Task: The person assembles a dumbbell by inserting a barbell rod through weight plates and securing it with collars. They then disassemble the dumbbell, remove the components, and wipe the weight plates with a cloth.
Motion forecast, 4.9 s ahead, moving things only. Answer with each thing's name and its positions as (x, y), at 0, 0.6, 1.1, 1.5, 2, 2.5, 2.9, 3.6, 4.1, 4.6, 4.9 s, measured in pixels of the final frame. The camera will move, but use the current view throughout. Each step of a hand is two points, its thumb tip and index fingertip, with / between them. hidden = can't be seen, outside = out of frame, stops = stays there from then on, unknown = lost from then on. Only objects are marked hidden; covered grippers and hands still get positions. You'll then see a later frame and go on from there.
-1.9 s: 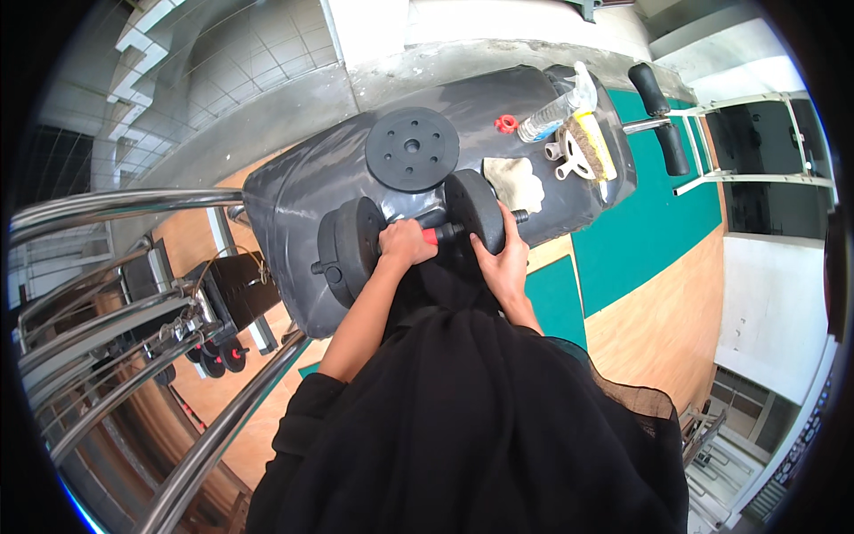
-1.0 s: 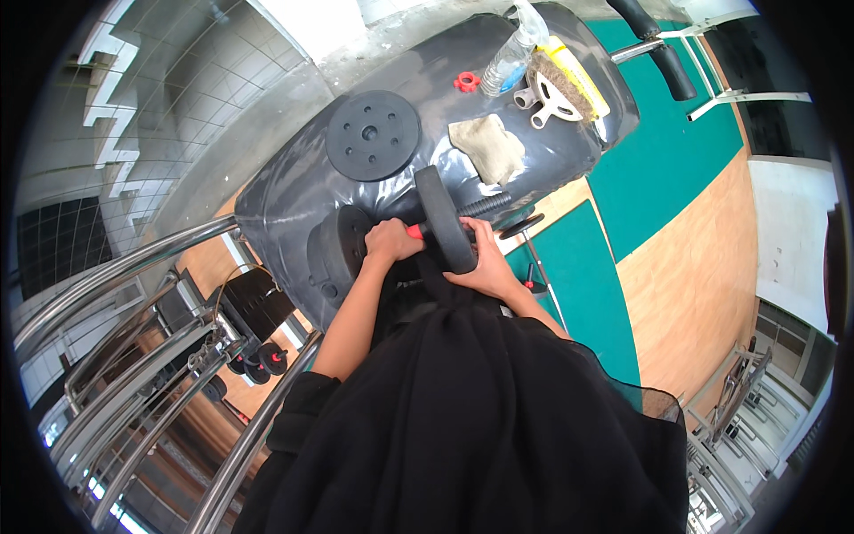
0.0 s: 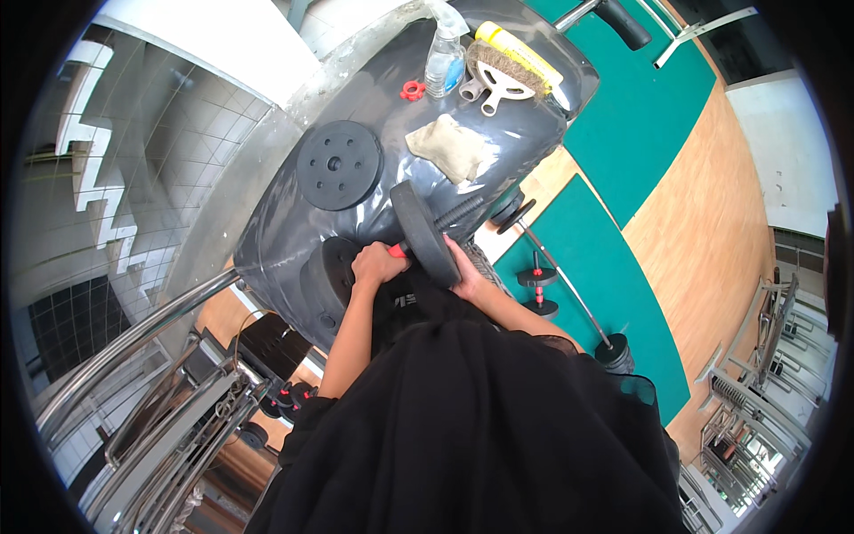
black weight plate: (424, 235) (497, 217) (520, 194) (379, 144) (343, 166) (331, 168) stops
pair of black weight plates: (330, 278) (335, 279) (350, 285) (364, 282) (370, 286) (359, 279) (368, 273) (377, 263) stops
red and black dumbbell bar: (387, 256) (396, 262) (405, 261) (415, 258) (420, 260) (411, 252) (412, 248) (419, 238) stops
red dumbbell collar: hidden hidden hidden (343, 300) (349, 300) (340, 297) (345, 286) (352, 283) stops
left hand: (406, 263)/(392, 258) (410, 270)/(397, 263) (415, 267)/(406, 263) (429, 261)/(413, 259) (433, 254)/(417, 260) (429, 258)/(407, 247) (313, 297)/(298, 287) (342, 277)/(341, 278) (337, 277)/(349, 286) (334, 269)/(358, 290) (302, 273)/(348, 282)
right hand: (446, 232)/(427, 246) (519, 222)/(508, 234) (553, 192)/(536, 196) (402, 118)/(422, 105) (371, 132)/(383, 109) (429, 256)/(432, 232) (430, 251)/(437, 231) (435, 243)/(442, 220) stops

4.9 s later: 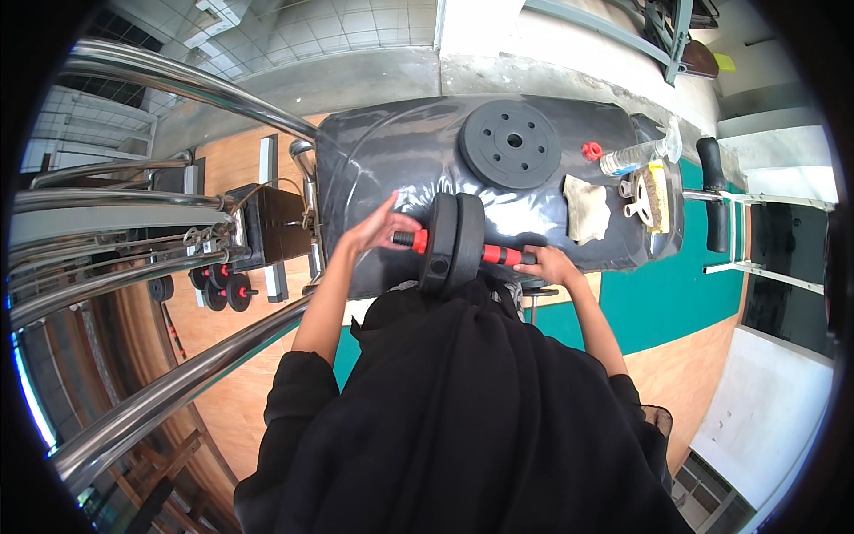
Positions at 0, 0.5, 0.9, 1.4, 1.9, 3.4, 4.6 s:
pair of black weight plates: (451, 244) (451, 244) (451, 244) (450, 244) (448, 246) hidden (405, 238)
red and black dumbbell bar: (502, 255) (502, 255) (502, 256) (501, 256) (499, 258) (478, 267) (449, 268)
red dumbbell collar: (419, 242) (411, 240) (405, 240) (397, 239) (392, 241) (576, 177) (582, 169)
left hand: (393, 189)/(415, 232) (370, 219)/(401, 263) (386, 213)/(401, 247) (388, 220)/(392, 236) (402, 224)/(401, 242) (571, 182)/(581, 160) (388, 245)/(348, 216)
right hand: (514, 270)/(526, 254) (515, 269)/(525, 251) (515, 269)/(527, 253) (514, 270)/(525, 251) (513, 271)/(524, 258) (498, 280)/(509, 270) (465, 292)/(478, 288)

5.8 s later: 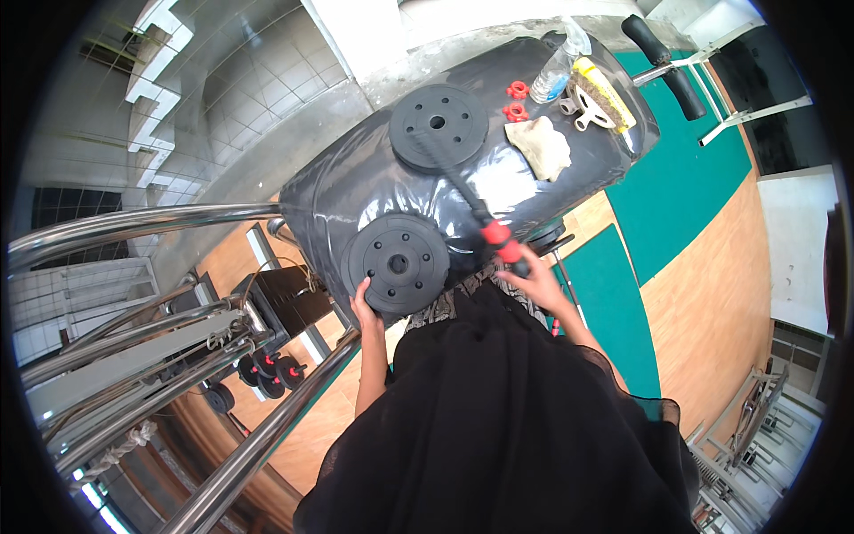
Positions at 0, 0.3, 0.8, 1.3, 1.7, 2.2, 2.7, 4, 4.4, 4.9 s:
pair of black weight plates: (396, 263) (395, 263) (363, 207) (357, 206) (351, 208) (356, 202) stops
red and black dumbbell bar: (502, 242) (414, 239) (381, 197) (375, 181) (455, 223) (647, 174) (649, 95) (612, 87) stops
red dumbbell collar: (515, 113) (515, 113) (515, 113) (515, 113) (515, 113) (515, 113) (515, 113) (519, 113) (537, 112) (537, 112)
left hand: (367, 277)/(356, 283) (369, 277)/(345, 287) (330, 213)/(312, 222) (331, 210)/(315, 212) (331, 216)/(301, 216) (491, 228)/(490, 209) (564, 183)/(566, 169) (523, 125)/(498, 88) (522, 112)/(483, 90) (452, 174)/(431, 201)
right hand: (503, 274)/(508, 251) (430, 266)/(437, 245) (396, 223)/(407, 206) (389, 211)/(402, 191) (463, 250)/(472, 231) (622, 180)/(634, 185) (651, 113)/(652, 120) (626, 105)/(628, 89) (602, 130)/(597, 109) (590, 129)/(581, 120)

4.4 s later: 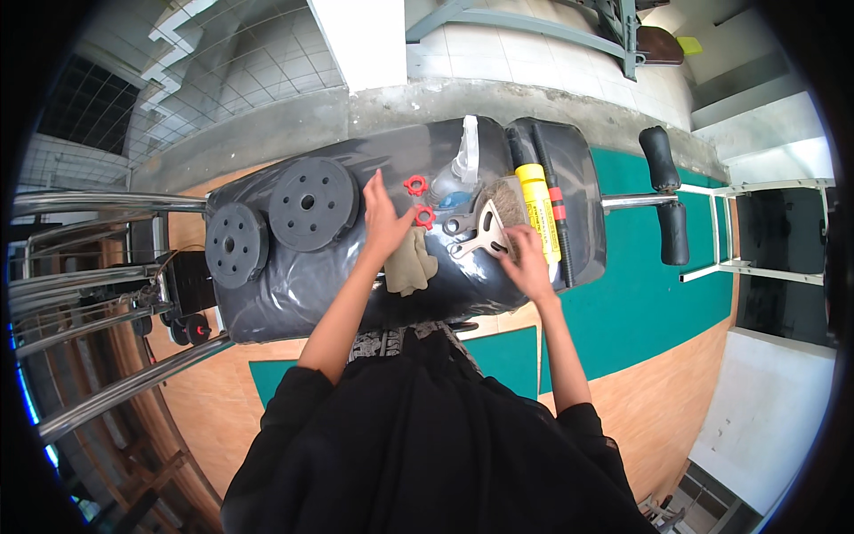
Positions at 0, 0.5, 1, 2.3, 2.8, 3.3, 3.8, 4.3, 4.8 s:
black weight plate: (311, 203) (311, 203) (311, 203) (311, 203) (311, 203) (304, 195) (296, 161) (317, 220) (322, 221)
white brush head with brown bristles: (495, 227) (500, 218) (455, 281) (300, 217) (311, 195) (344, 197) (416, 275) (388, 254) (308, 212)
left hand: (414, 208)/(380, 173) (322, 247)/(310, 258) (316, 243)/(314, 242) (283, 244)/(310, 244) (281, 236)/(313, 241) (298, 216)/(289, 220) (291, 193)/(276, 171) (329, 270)/(335, 246) (277, 253)/(308, 247)
right hand: (504, 255)/(509, 230) (490, 249)/(482, 236) (486, 269)/(485, 264) (310, 180)/(312, 169) (316, 163)/(318, 152) (384, 176)/(393, 169) (469, 271)/(480, 267) (436, 238)/(440, 235) (311, 183)/(312, 171)

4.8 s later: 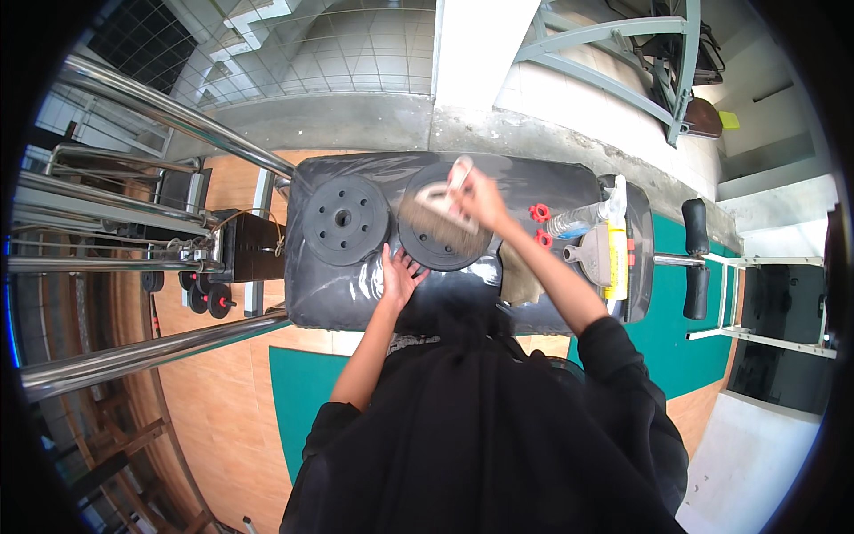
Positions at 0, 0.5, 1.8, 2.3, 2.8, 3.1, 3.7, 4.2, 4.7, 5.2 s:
black weight plate: (444, 223) (444, 223) (434, 220) (418, 274) (409, 294) (407, 289) (429, 270) stops
black weight plate: (443, 202) (443, 202) (443, 202) (443, 202) (440, 201) (465, 193) (484, 196) stops
pair of black weight plates: (346, 219) (346, 219) (346, 219) (346, 219) (346, 219) (346, 219) (346, 219) (346, 219) (341, 223) (320, 205)
white brush head with brown bristles: (446, 211) (460, 180) (618, 258) (598, 256) stops
left hand: (383, 243)/(403, 245) (382, 252)/(411, 255) (414, 247)/(408, 238) (397, 304)/(387, 291) (389, 322)/(378, 311) (387, 311)/(374, 300) (411, 293)/(398, 285) (406, 286)/(395, 303) (340, 250)/(319, 254) (315, 230)/(303, 236)
right hand: (453, 185)/(453, 173) (472, 165)/(473, 156) (598, 265)/(605, 251) (538, 266)/(540, 249) (431, 247)/(419, 202) (445, 234)/(445, 190) (467, 240)/(464, 194) (459, 239)/(460, 193) (360, 227)/(385, 202) (340, 211)/(366, 190)

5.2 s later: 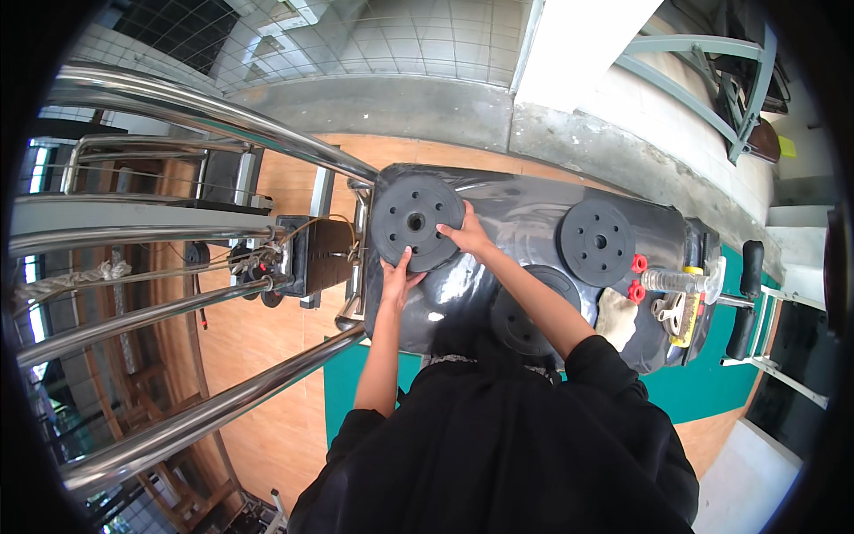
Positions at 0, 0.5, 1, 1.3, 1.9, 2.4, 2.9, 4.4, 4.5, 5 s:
clear spray bottle: (678, 282) (678, 282) (678, 282) (678, 282) (681, 281) (742, 324) (599, 388) (590, 402) (595, 399) (703, 301)
left hand: (410, 247)/(389, 246) (401, 245)/(372, 243) (394, 245)/(348, 236) (508, 332)/(498, 279) (504, 347)/(502, 281) (507, 341)/(472, 294) (496, 329)/(472, 302) (485, 323)/(472, 302) (486, 322)/(473, 302) (498, 322)/(488, 302)
right hand: (436, 227)/(462, 202) (432, 223)/(466, 189) (537, 266)/(539, 244) (644, 326)/(653, 318) (679, 254)/(694, 238) (761, 282)/(763, 263) (580, 363)/(577, 358) (573, 384)/(574, 377) (577, 381)/(577, 375) (713, 267)/(724, 253)

